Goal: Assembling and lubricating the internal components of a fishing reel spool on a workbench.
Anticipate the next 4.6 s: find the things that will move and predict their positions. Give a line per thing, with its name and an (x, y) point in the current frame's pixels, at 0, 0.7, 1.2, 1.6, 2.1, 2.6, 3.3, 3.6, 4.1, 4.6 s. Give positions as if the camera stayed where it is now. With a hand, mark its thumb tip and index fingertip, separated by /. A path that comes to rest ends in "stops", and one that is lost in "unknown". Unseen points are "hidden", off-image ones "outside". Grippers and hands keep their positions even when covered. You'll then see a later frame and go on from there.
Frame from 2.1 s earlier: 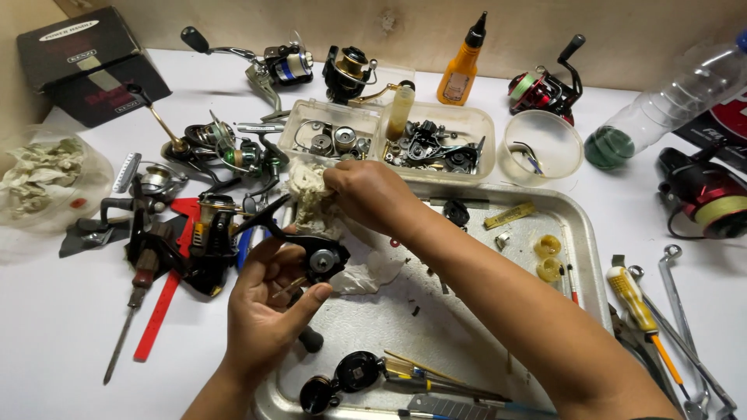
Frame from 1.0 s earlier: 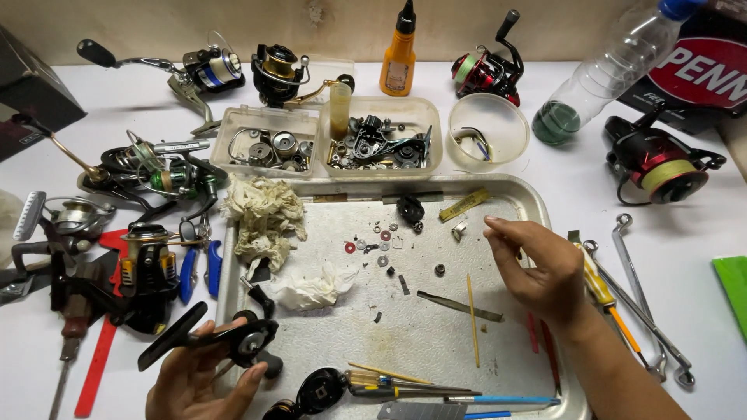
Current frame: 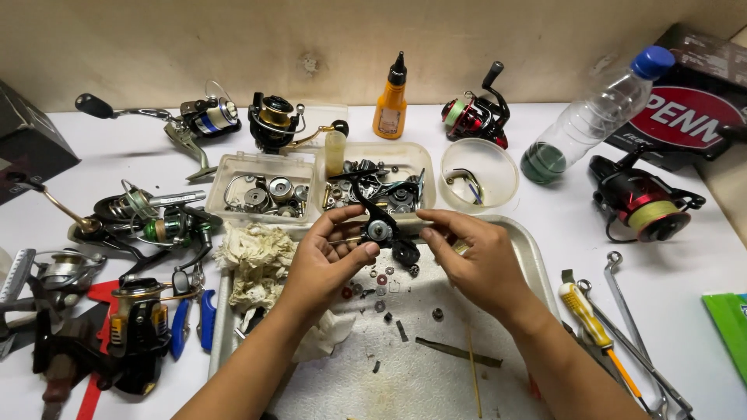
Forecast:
black reel body with silver gear: (378, 226) (377, 225) (376, 225) (374, 223) (369, 218) (366, 215) (373, 223) (396, 249) stops
black reel side cover: (405, 253) (422, 269) (438, 283) (432, 341) stops
small metal bearing: (438, 314) (438, 314) (438, 314) (438, 314) (438, 314) (437, 308) (451, 310) (427, 267) (442, 309) hidden
left hand: (372, 249)/(358, 208) (369, 247)/(355, 207) (370, 246)/(362, 209) (369, 245)/(363, 209) (366, 239)/(360, 204) (361, 236)/(355, 202) (368, 244)/(364, 207) (392, 276)/(390, 230) stops
right hand: (425, 229)/(416, 210) (399, 249)/(403, 244) (443, 314)/(439, 294) (439, 364)/(440, 355) (463, 332)/(462, 321) (438, 312)/(438, 296) (453, 310)/(458, 312) (430, 268)/(433, 269) (448, 308)/(446, 308) (442, 346)/(448, 349)

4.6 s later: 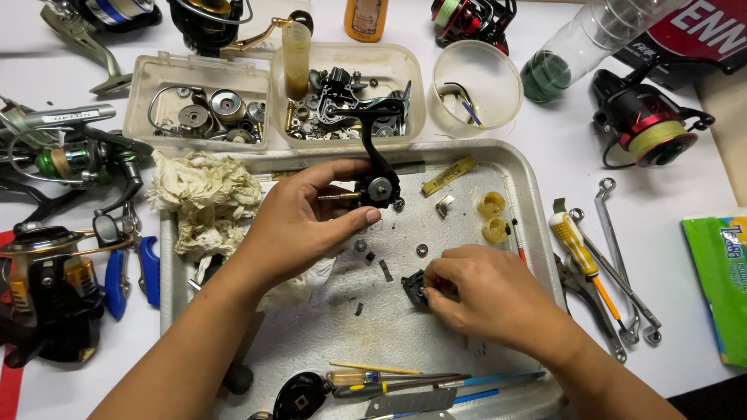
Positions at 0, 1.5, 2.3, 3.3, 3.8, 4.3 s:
black reel body with silver gear: (379, 186) (371, 173) (286, 152) (229, 207) stops
black reel side cover: (416, 288) (416, 284) (415, 285) (384, 205) (375, 204) (384, 192)
left hand: (377, 216)/(374, 168) (369, 205)/(362, 153) (283, 188)/(276, 137) outside/(496, 393) unknown
right hand: (430, 291)/(436, 293) (418, 302)/(422, 282) (429, 304)/(428, 293) (401, 220)/(404, 214) (398, 209)/(392, 218) (412, 202)/(412, 214)

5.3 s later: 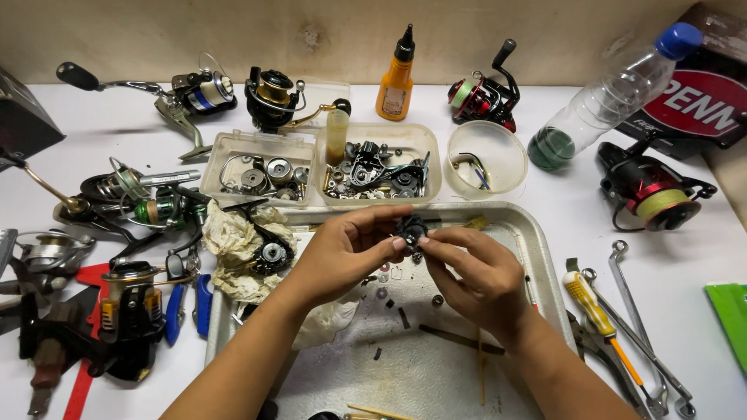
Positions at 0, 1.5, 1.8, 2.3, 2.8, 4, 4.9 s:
black reel side cover: (411, 230) (415, 238) (415, 239) (419, 243) (421, 245) (416, 244) (415, 248)
thin wooden stick: (481, 366) (481, 366) (481, 366) (481, 366) (481, 366) (486, 366) (508, 274)
left hand: (403, 243)/(411, 208) (411, 247)/(415, 218) (412, 246)/(416, 219) (416, 249)/(423, 224) (418, 255)/(427, 231) (418, 269)/(418, 218) (424, 283)/(421, 225)
right hand: (424, 247)/(417, 245) (426, 252)/(426, 223) (425, 252)/(427, 223) (425, 253)/(427, 226) (425, 255)/(431, 232) (484, 335)/(494, 342) (460, 271)/(467, 266)

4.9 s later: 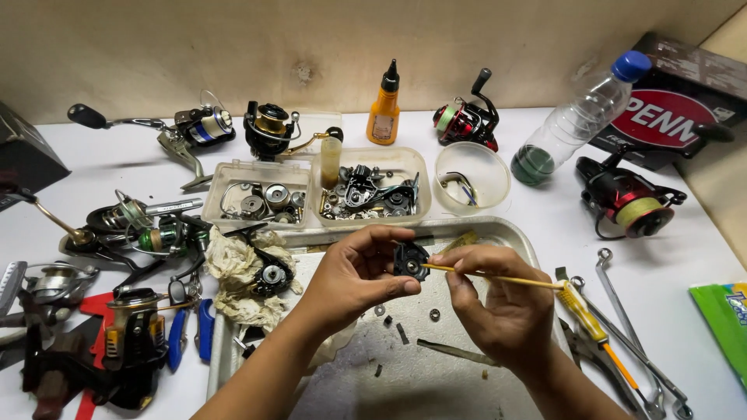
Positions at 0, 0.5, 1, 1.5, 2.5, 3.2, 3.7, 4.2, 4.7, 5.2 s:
black reel side cover: (410, 260) (413, 267) (414, 267) (413, 267) (349, 213) (463, 337) (450, 342) (439, 319) stops
thin wooden stick: (493, 275) (481, 278) (472, 283) (470, 287) (456, 247) (320, 225) (268, 227) (215, 228) (202, 227) (203, 219)
left hand: (419, 292)/(414, 239) (420, 295)/(412, 251) (419, 297)/(412, 252) (419, 296)/(412, 251) (363, 233)/(338, 193) (470, 369)/(461, 315) (460, 376)/(441, 315) (449, 354)/(427, 295) stops
right hand: (451, 278)/(457, 272) (450, 274)/(451, 274) (444, 277)/(441, 280) (442, 277)/(440, 281) (435, 261)/(428, 255) (310, 236)/(304, 236) (232, 268)/(229, 265) (240, 268)/(236, 252) (216, 258)/(225, 246) (209, 251)/(221, 237)

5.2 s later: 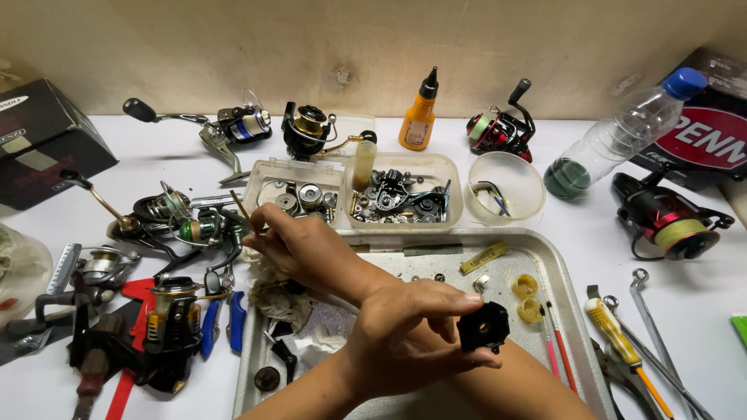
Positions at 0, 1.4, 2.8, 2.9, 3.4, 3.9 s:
black reel side cover: (483, 327) (423, 246) (437, 254) stops
thin wooden stick: (244, 213) (450, 368) (424, 385) stops
left hand: (492, 363)/(472, 303) (438, 277)/(411, 225) (447, 282)/(439, 226) (447, 282)/(441, 226) (448, 282)/(444, 233) (445, 281)/(442, 234)
right hand: (249, 245)/(260, 232) (461, 405)/(462, 382) (471, 267)/(475, 235) (467, 269)/(468, 240) (455, 271)/(457, 251) (455, 273)/(452, 248)

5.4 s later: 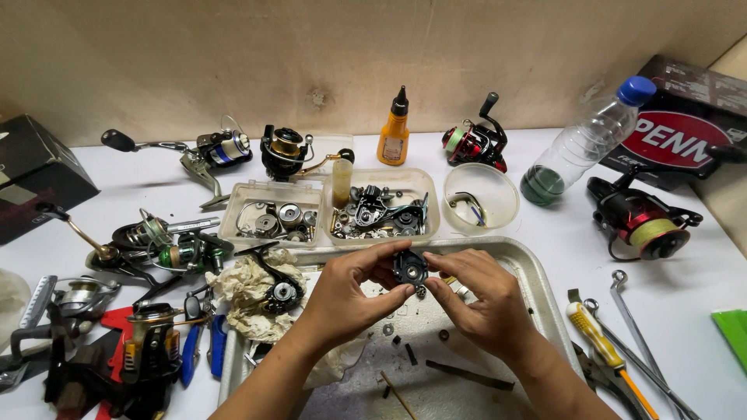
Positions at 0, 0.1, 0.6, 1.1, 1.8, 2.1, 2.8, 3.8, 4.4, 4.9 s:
black reel side cover: (410, 268) (408, 269) (410, 268) (409, 268) (411, 266) (415, 273) (415, 275) (406, 263) (417, 283) (415, 281)
left hand: (413, 292)/(413, 243) (413, 297)/(412, 242) (409, 293)/(413, 242) (413, 295)/(413, 243) (403, 289)/(412, 240) (404, 295)/(415, 245) (414, 299)/(419, 247) (407, 288)/(407, 244) (416, 308)/(418, 261) (415, 305)/(418, 260)
right hand: (427, 284)/(426, 257) (426, 284)/(425, 258) (428, 282)/(426, 255) (426, 282)/(425, 255) (429, 280)/(426, 253) (434, 274)/(422, 252) (434, 269)/(421, 253) (562, 342)/(556, 307) (526, 360)/(525, 338) (525, 358)/(526, 340)

